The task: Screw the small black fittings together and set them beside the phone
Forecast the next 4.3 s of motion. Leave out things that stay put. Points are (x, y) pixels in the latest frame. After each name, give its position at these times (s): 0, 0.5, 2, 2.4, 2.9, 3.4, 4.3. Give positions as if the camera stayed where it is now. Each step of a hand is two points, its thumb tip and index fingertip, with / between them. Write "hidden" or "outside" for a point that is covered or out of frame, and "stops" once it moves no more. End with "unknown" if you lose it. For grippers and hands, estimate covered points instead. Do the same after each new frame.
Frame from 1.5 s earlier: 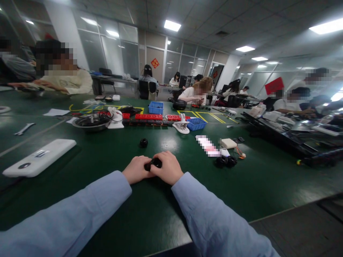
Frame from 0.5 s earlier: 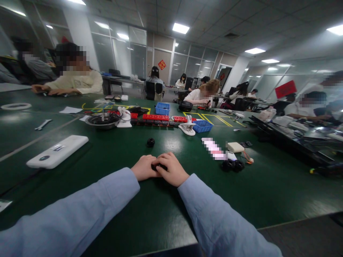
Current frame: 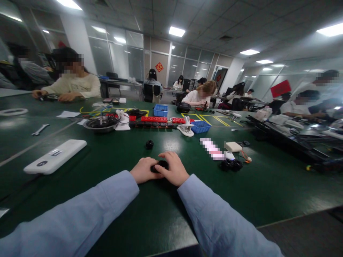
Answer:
right hand: (156, 167)/(158, 158) (158, 166)/(161, 157) (159, 168)/(154, 165) (157, 171)/(152, 167) (161, 170)/(150, 163) (163, 172)/(154, 151) (158, 167)/(159, 162)

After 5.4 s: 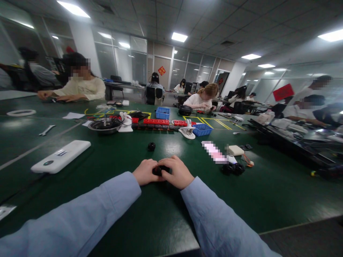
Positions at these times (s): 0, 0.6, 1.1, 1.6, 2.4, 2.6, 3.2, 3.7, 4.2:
right hand: (163, 171)/(156, 167) (164, 173)/(157, 172) (162, 175)/(157, 178) (165, 171)/(158, 169) (160, 172)/(162, 164) (160, 172)/(162, 164) (161, 172)/(161, 165) (164, 173)/(159, 166) (166, 173)/(156, 170)

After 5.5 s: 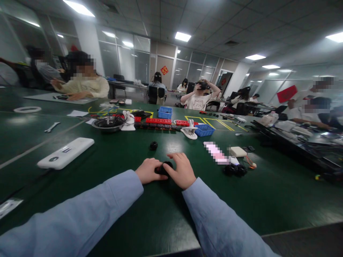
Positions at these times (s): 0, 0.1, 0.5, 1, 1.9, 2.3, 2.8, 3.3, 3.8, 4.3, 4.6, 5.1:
right hand: (165, 164)/(167, 156) (164, 164)/(167, 155) (162, 169)/(166, 162) (162, 169)/(166, 163) (165, 170)/(162, 162) (165, 171)/(160, 165) (165, 172)/(158, 167) (166, 172)/(157, 168) (167, 173)/(159, 171) (167, 175)/(160, 174) (169, 169)/(160, 163) (162, 168)/(167, 158)

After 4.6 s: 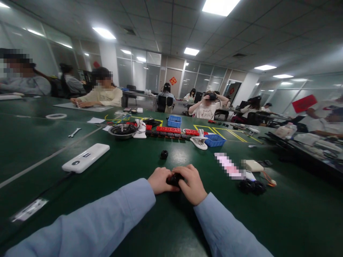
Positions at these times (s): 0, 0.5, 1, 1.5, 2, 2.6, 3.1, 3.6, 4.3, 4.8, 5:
right hand: (181, 181)/(172, 175) (174, 179)/(178, 169) (174, 180)/(176, 175) (178, 183)/(173, 175) (180, 186)/(169, 180) (180, 180)/(172, 173) (176, 176)/(176, 168) (176, 174)/(177, 169) (174, 178)/(174, 173) (177, 180)/(172, 174) (178, 181)/(171, 175)

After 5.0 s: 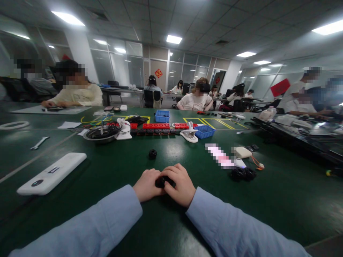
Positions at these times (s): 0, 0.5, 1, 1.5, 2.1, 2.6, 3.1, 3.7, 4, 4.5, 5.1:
right hand: (168, 183)/(159, 178) (166, 188)/(160, 184) (163, 190)/(161, 188) (161, 192)/(166, 198) (168, 178)/(176, 186) (166, 173)/(171, 168) (161, 184)/(164, 174) (166, 187)/(159, 179) (170, 189)/(159, 183) (170, 189)/(162, 193) (169, 187)/(163, 184)

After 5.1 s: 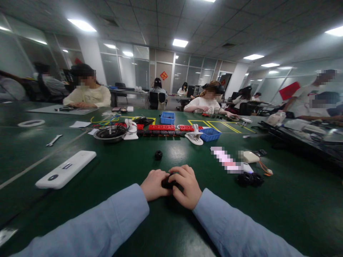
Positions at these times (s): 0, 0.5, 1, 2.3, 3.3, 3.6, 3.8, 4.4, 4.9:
right hand: (176, 188)/(169, 185) (183, 162)/(187, 174) (184, 162)/(184, 159) (168, 179)/(168, 175) (172, 187)/(162, 186) (169, 190)/(162, 193) (168, 189)/(160, 188) (168, 183)/(172, 171) (170, 184)/(172, 177)

